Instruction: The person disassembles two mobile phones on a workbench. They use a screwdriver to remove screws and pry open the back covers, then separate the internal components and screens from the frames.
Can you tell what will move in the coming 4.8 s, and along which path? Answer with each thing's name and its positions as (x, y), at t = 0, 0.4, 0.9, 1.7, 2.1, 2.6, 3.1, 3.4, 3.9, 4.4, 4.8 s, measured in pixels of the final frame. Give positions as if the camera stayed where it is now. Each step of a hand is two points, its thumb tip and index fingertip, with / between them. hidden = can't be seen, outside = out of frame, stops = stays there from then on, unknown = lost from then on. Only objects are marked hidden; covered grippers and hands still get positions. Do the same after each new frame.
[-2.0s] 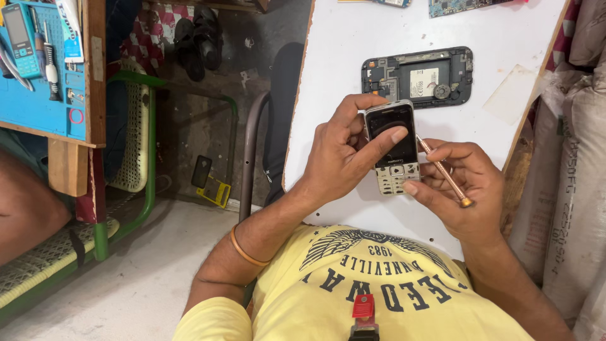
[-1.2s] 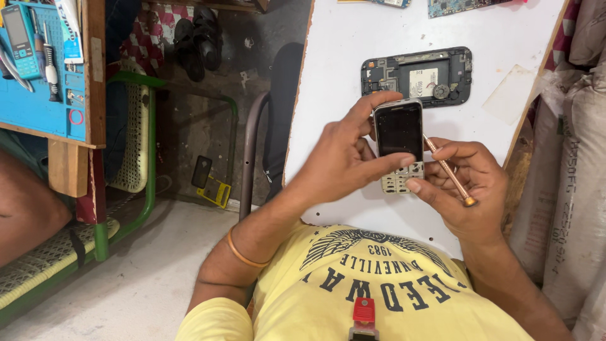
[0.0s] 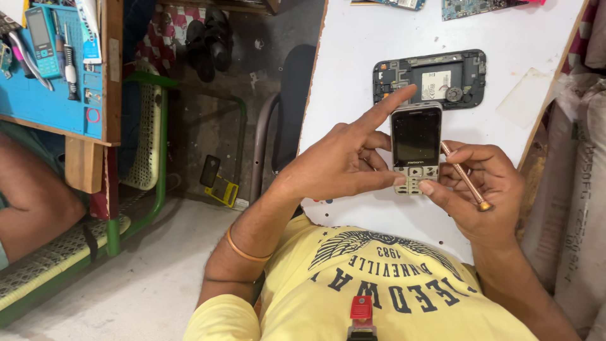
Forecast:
silver keypad phone: (416, 150) (411, 149) (410, 149) (403, 159) (401, 162) (403, 158) (412, 161) (421, 149) (420, 159) (421, 150) (419, 146)
copper screwdriver: (463, 174) (457, 175) (458, 173) (455, 181) (453, 184) (455, 181) (464, 183) (472, 171) (470, 177) (472, 171) (470, 170)
left hand: (397, 182)/(407, 85) (379, 163)/(404, 79) (398, 142)/(400, 88) (364, 100)/(372, 125) (370, 96)/(382, 95) (408, 173)/(404, 95) (371, 90)/(361, 122) (391, 123)/(390, 82) (397, 225)/(417, 93) (406, 206)/(412, 89) (403, 206)/(407, 87)
right hand: (431, 183)/(450, 158) (425, 183)/(445, 157) (427, 182)/(445, 158) (426, 192)/(441, 165) (423, 194)/(439, 170) (425, 191)/(442, 166) (433, 193)/(450, 169) (442, 186)/(460, 157) (437, 179)/(451, 158) (450, 170)/(455, 154) (443, 173)/(458, 154)

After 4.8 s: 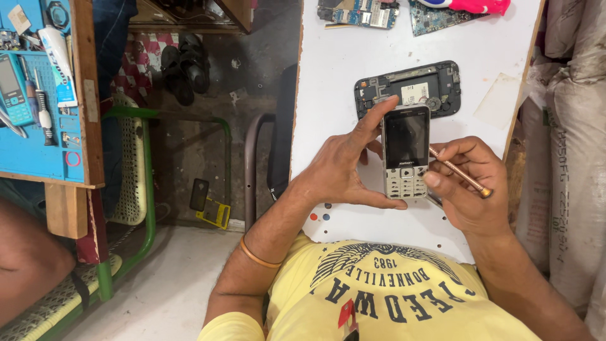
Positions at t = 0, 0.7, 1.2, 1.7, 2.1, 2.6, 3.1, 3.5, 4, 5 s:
silver keypad phone: (406, 152) (402, 149) (405, 150) (399, 148) (371, 138) (364, 138) (359, 126) (313, 95) (321, 98) (335, 34)
copper screwdriver: (457, 171) (456, 174) (459, 174) (445, 186) (434, 196) (433, 196) (446, 185) (503, 173) (416, 192) (407, 191)
silver screwdriver with black cap: (435, 201) (435, 201) (435, 201) (435, 201) (435, 201) (435, 201) (435, 201) (435, 201) (416, 201) (378, 231)
left hand: (397, 212)/(388, 99) (398, 209)/(381, 92) (394, 218)/(380, 91) (396, 174)/(383, 91) (368, 146)/(374, 88) (344, 117)/(392, 114) (337, 111)/(378, 98) (286, 90)/(319, 70) (297, 93)/(323, 65) (335, 40)/(327, 0)
right hand: (432, 176)/(444, 156) (432, 178)/(438, 160) (437, 178)/(445, 159) (415, 187)/(433, 172) (406, 198)/(422, 180) (422, 193)/(435, 185) (440, 186)/(438, 178) (474, 179)/(475, 169) (413, 207)/(409, 188) (394, 203)/(394, 194)

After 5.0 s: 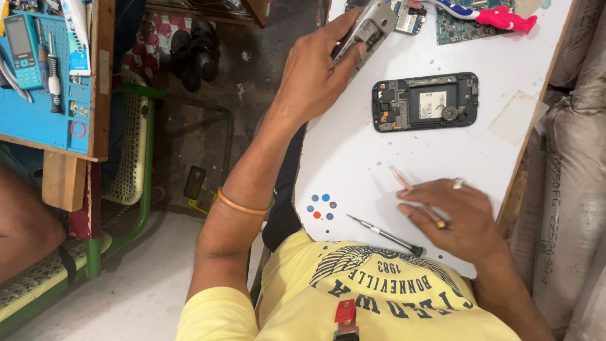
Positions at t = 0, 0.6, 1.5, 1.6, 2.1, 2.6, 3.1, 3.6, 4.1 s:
silver keypad phone: (364, 36) (399, 59) (394, 57) stops
black opened smartphone frame: (424, 102) (424, 102) (418, 113) (416, 114) (399, 138) (398, 166) (397, 158) (388, 147) (384, 146)
copper screwdriver: (419, 197) (405, 195) (441, 154) (421, 179) (431, 185) (483, 178) (490, 180) (489, 173) (478, 169)
left hand: (363, 42)/(360, 2) (400, 67)/(408, 37) (368, 138)/(364, 111) (370, 145)/(364, 117) (355, 127)/(355, 109) (403, 193)/(392, 135) (368, 186)/(422, 141) (365, 189)/(362, 124) (361, 173)/(358, 157)
right hand: (404, 208)/(406, 198) (401, 200)/(397, 189) (437, 171)/(430, 149) (416, 194)/(407, 173) (423, 201)/(417, 177) (480, 188)/(475, 169) (488, 182)/(483, 167) (476, 170)/(515, 150) (468, 169)/(501, 149)

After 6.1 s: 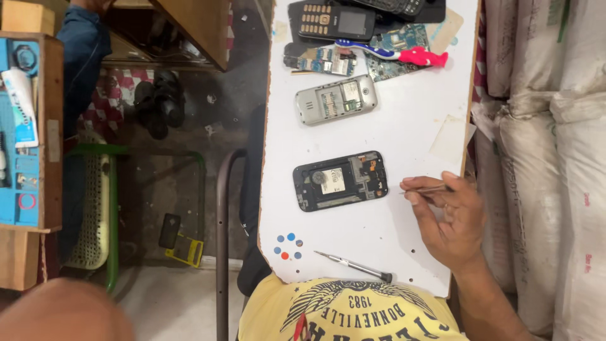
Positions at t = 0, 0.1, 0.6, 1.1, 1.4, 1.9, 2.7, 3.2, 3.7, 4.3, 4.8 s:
copper screwdriver: (427, 189) (429, 189) (414, 187) (411, 188) (413, 190) (409, 190) (410, 189) (409, 188) (419, 185) (426, 217) (408, 247)
left hand: (75, 276)/(4, 250) (106, 276)/(29, 246) (340, 216)/(325, 169) (340, 216)/(325, 171) stops
right hand: (413, 198)/(445, 174) (419, 196)/(451, 168) (405, 194)/(429, 172) (404, 194)/(429, 174) (404, 195)/(428, 175) (394, 195)/(421, 177) (395, 194)/(422, 174) (397, 195)/(422, 170) (406, 195)/(440, 166) (410, 227)/(456, 199) (393, 258)/(431, 238)

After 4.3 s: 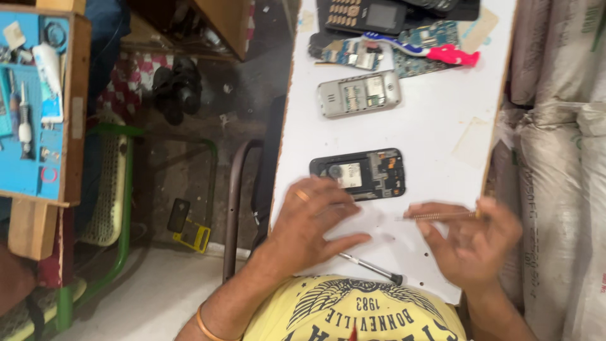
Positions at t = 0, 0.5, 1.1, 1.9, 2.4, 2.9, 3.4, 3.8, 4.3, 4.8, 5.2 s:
black opened smartphone frame: (357, 176) (357, 176) (357, 176) (360, 190) (371, 192) (379, 179) (380, 178) stops
copper screwdriver: (440, 217) (419, 247) (455, 222) (410, 207) (379, 163) (389, 145) (376, 138) (372, 138) (367, 146) (363, 146) (361, 146)
left hand: (365, 242)/(357, 209) (380, 260)/(369, 252) (378, 149)/(357, 144) (324, 223)/(320, 152) (345, 232)/(333, 171) (350, 211)/(344, 157) (350, 213)/(344, 159) (351, 213)/(344, 160) stops
right hand: (423, 226)/(474, 201) (402, 256)/(445, 239) (434, 228)/(493, 211) (394, 218)/(433, 190) (372, 179)/(395, 136) (380, 160)/(403, 119) (367, 151)/(386, 113) (363, 153)/(380, 117) (361, 154)/(373, 125) (357, 157)/(367, 128) (356, 158)/(363, 129)

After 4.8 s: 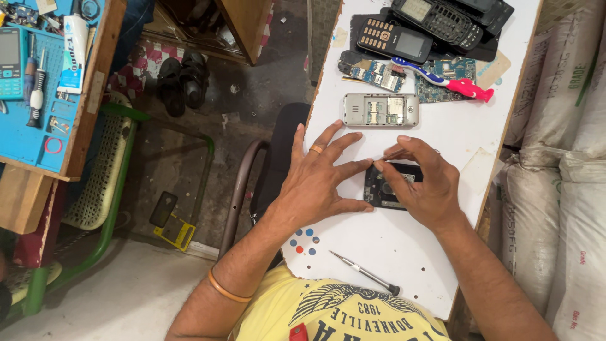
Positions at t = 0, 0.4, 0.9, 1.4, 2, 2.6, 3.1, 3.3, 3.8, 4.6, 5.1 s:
black opened smartphone frame: (402, 187) (403, 185) (402, 185) (409, 191) (415, 185) (412, 192) (414, 195) (415, 195) (418, 191) (417, 190) (411, 188)
copper screwdriver: (394, 155) (392, 155) (391, 154) (392, 161) (393, 152) (392, 156) (400, 161) (401, 162) (401, 157) (430, 151) (414, 166)
left hand: (371, 216)/(365, 168) (369, 215)/(364, 169) (371, 215)/(364, 170) (370, 216)/(365, 171) (373, 216)/(367, 167) (374, 224)/(366, 172) (377, 226)/(371, 174) (379, 226)/(373, 175) (382, 222)/(376, 171) (388, 167)/(387, 161) (376, 202)/(374, 163)
right hand: (383, 165)/(404, 138) (383, 166)/(401, 139) (384, 163)/(404, 136) (380, 168)/(401, 139) (381, 162)/(399, 133) (382, 170)/(399, 142) (387, 174)/(406, 143) (388, 176)/(408, 144) (395, 170)/(413, 138) (416, 162)/(457, 135) (402, 180)/(428, 146)

